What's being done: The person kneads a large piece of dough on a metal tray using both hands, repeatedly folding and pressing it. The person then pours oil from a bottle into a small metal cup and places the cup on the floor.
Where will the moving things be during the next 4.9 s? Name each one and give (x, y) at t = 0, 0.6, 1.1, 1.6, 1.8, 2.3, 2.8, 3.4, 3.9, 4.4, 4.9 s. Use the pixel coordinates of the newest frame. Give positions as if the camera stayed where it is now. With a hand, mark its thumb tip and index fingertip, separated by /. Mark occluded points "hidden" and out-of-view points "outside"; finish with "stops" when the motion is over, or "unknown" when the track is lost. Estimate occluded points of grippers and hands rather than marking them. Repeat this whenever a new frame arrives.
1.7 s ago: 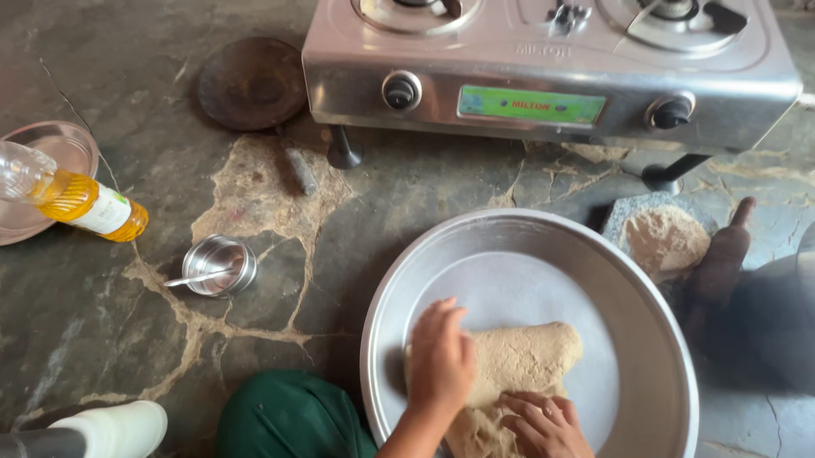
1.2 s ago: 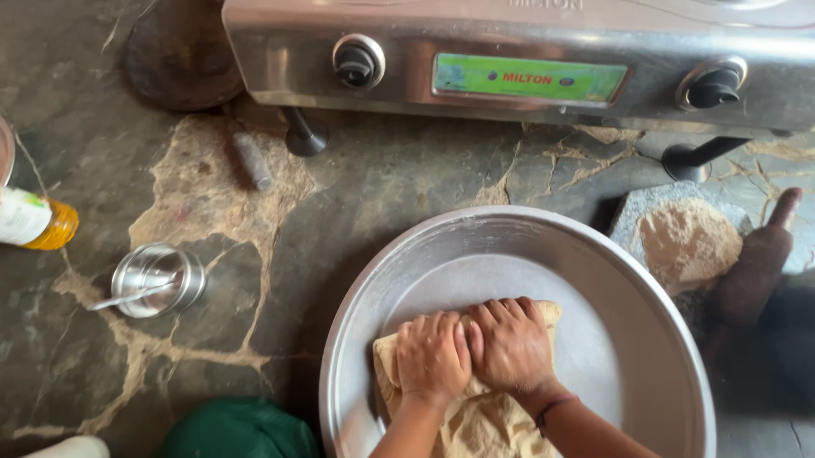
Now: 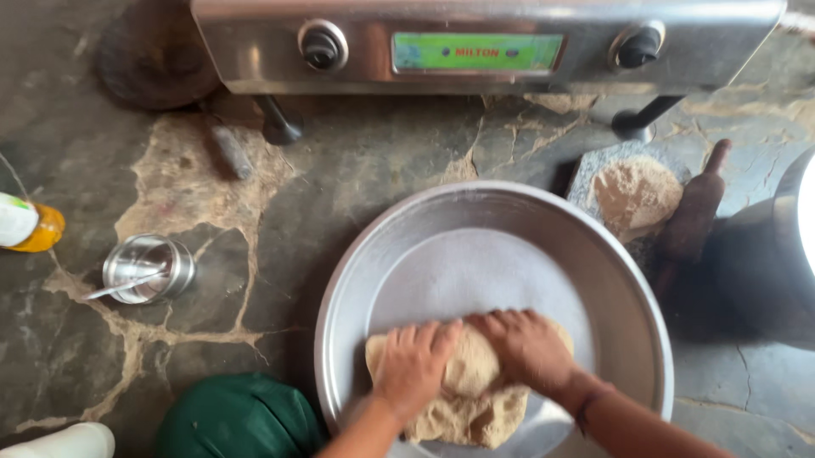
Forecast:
large beige piece of dough: (469, 374) (478, 419) (485, 438) (486, 330) (485, 264) (485, 268) (482, 354) (487, 370) (492, 395) (483, 363) (477, 332)
left hand: (445, 357)/(456, 315) outside/(474, 415) outside/(489, 396) (484, 295)/(475, 296) (462, 293)/(481, 239) (492, 277)/(469, 233) (442, 327)/(431, 303) (472, 341)/(464, 342) (482, 432)/(472, 398) (473, 338)/(468, 324) (461, 263)/(452, 285)
right hand: (486, 401)/(471, 314) outside/(500, 400) outside/(495, 386) (500, 287)/(502, 294) (505, 295)/(508, 237) (479, 280)/(497, 230) (531, 345)/(533, 319) (492, 342)/(491, 332) (503, 434)/(509, 392) (484, 338)/(482, 328) (475, 262)/(482, 291)

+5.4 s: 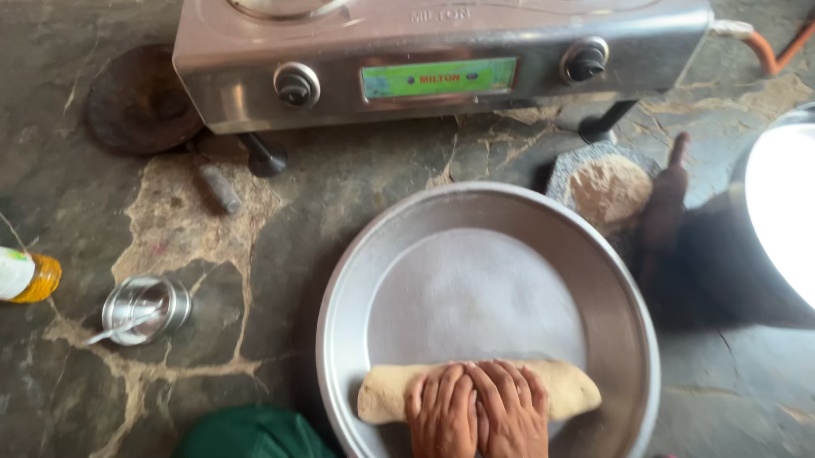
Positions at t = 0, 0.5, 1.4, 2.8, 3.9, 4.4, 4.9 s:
large beige piece of dough: (478, 392) (472, 351) (486, 378) (471, 320) (476, 365) (474, 399) (487, 382)
left hand: (472, 383)/(466, 364) (450, 270)/(445, 277) (460, 255)/(456, 240) (454, 270)/(443, 266) (472, 353)/(458, 309) (442, 368)/(422, 320) (407, 315)/(420, 389)
right hand: (476, 392)/(475, 356) (460, 274)/(467, 283) (469, 302)/(460, 268) (483, 265)/(491, 257) (478, 350)/(477, 309) (518, 367)/(526, 316) (531, 351)/(538, 362)

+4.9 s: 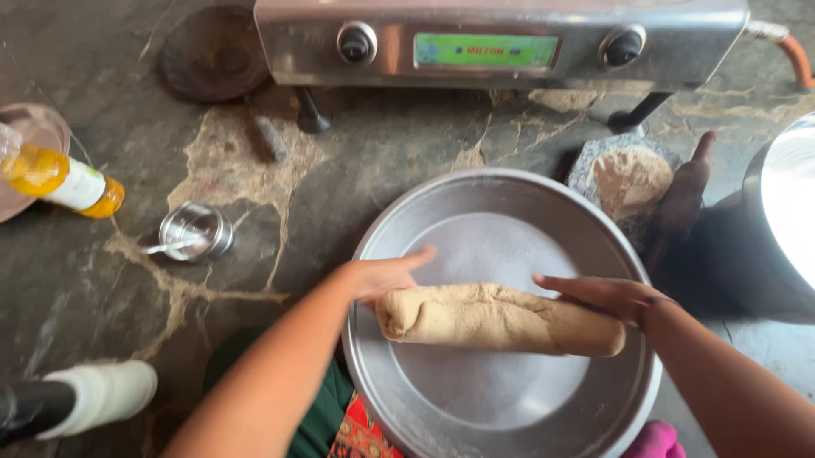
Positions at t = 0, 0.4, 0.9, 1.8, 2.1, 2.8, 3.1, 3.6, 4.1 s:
large beige piece of dough: (497, 319) (501, 307) (498, 323) (492, 289) (488, 311) (477, 272) (482, 301) (479, 296) (480, 265)
left hand: (431, 249)/(434, 319) (385, 257)/(399, 263) (427, 262)/(427, 243) (498, 216)/(482, 241) (477, 272)/(474, 274) (469, 201)/(465, 227) (479, 231)/(472, 245) (477, 280)/(475, 271) (470, 211)/(465, 233)
right hand: (540, 296)/(544, 313) (624, 289)/(584, 309) (545, 273)/(537, 276) (508, 222)/(499, 240) (508, 274)/(498, 270) (490, 203)/(487, 228) (498, 227)/(499, 251) (485, 275)/(483, 257) (486, 205)/(488, 231)

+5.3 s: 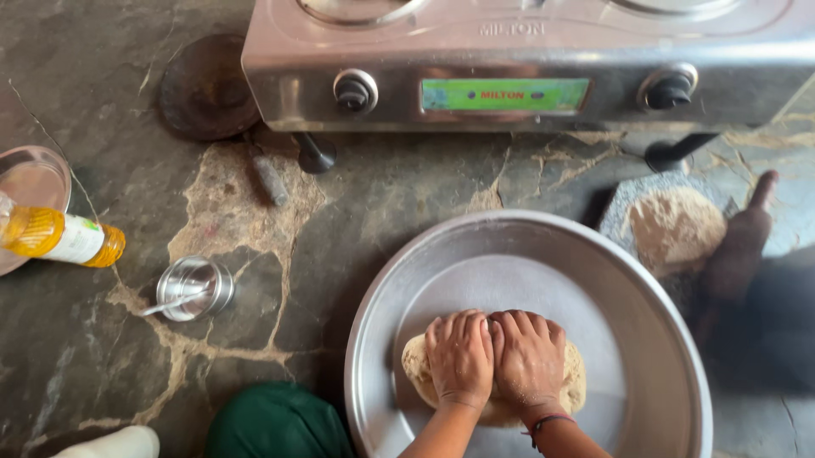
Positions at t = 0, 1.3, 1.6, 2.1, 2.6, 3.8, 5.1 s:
large beige piece of dough: (493, 375) (484, 447) (488, 403) (478, 335) (490, 410) (496, 370) (493, 418)
left hand: (485, 325)/(481, 316) (479, 426)/(480, 414) (479, 359)/(478, 361) (459, 248)/(458, 272) (479, 395)/(475, 374) (485, 286)/(470, 247) (499, 421)/(490, 376)
right hand: (496, 329)/(494, 323) (485, 434)/(488, 402) (485, 371)/(485, 352) (474, 258)/(480, 274) (493, 403)/(492, 366) (496, 291)/(501, 251) (519, 434)/(523, 393)

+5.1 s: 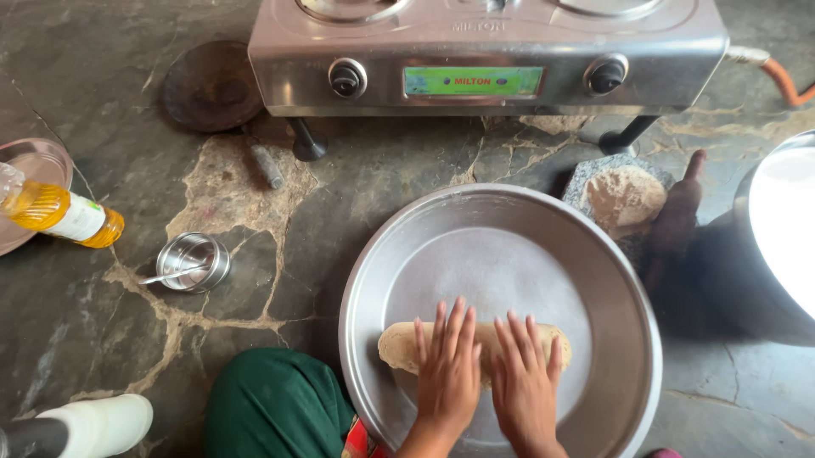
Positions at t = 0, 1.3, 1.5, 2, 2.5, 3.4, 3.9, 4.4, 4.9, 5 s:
large beige piece of dough: (475, 350) (481, 334) (482, 322) (484, 269) (481, 346) (477, 298) (482, 343) (485, 301) (485, 374) (491, 393)
left hand: (480, 352)/(472, 313) (485, 352)/(482, 311) (490, 310)/(482, 274) (476, 200)/(471, 166) (489, 369)/(486, 325) (476, 266)/(466, 231) (486, 329)/(472, 295) (484, 247)/(476, 217) (463, 423)/(477, 352) (438, 427)/(439, 343)
right hand: (498, 363)/(501, 327) (488, 362)/(493, 322) (494, 325)/(493, 288) (479, 200)/(482, 168) (495, 376)/(497, 334) (484, 270)/(491, 235) (508, 347)/(506, 314) (492, 251)/(498, 222) (507, 422)/(510, 368) (541, 431)/(540, 352)

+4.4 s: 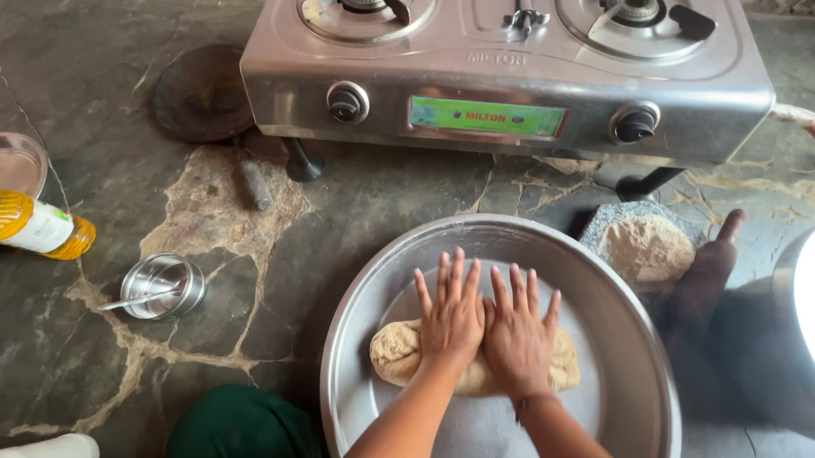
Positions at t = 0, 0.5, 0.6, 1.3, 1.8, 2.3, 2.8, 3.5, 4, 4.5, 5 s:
large beige piece of dough: (475, 359) (470, 444) outside (485, 400) (464, 385) (466, 383) (460, 370) (461, 383) (452, 346) (460, 381) (457, 368)
left hand: (478, 298)/(471, 264) outside/(463, 422) outside/(422, 402) (454, 380)/(440, 353) (447, 304)/(439, 328) (446, 343)/(445, 322) (458, 290)/(446, 314) (460, 327)/(460, 328) (456, 266)/(445, 279) (469, 369)/(462, 348) (450, 292)/(443, 314)
right hand: (485, 305)/(495, 272) outside/(498, 439) outside/(531, 419) (522, 386)/(528, 359) (480, 310)/(488, 332) (500, 344)/(491, 330) (469, 292)/(471, 315) (477, 331)/(472, 318) (470, 264)/(474, 297) (475, 368)/(469, 334) (472, 296)/(472, 320)

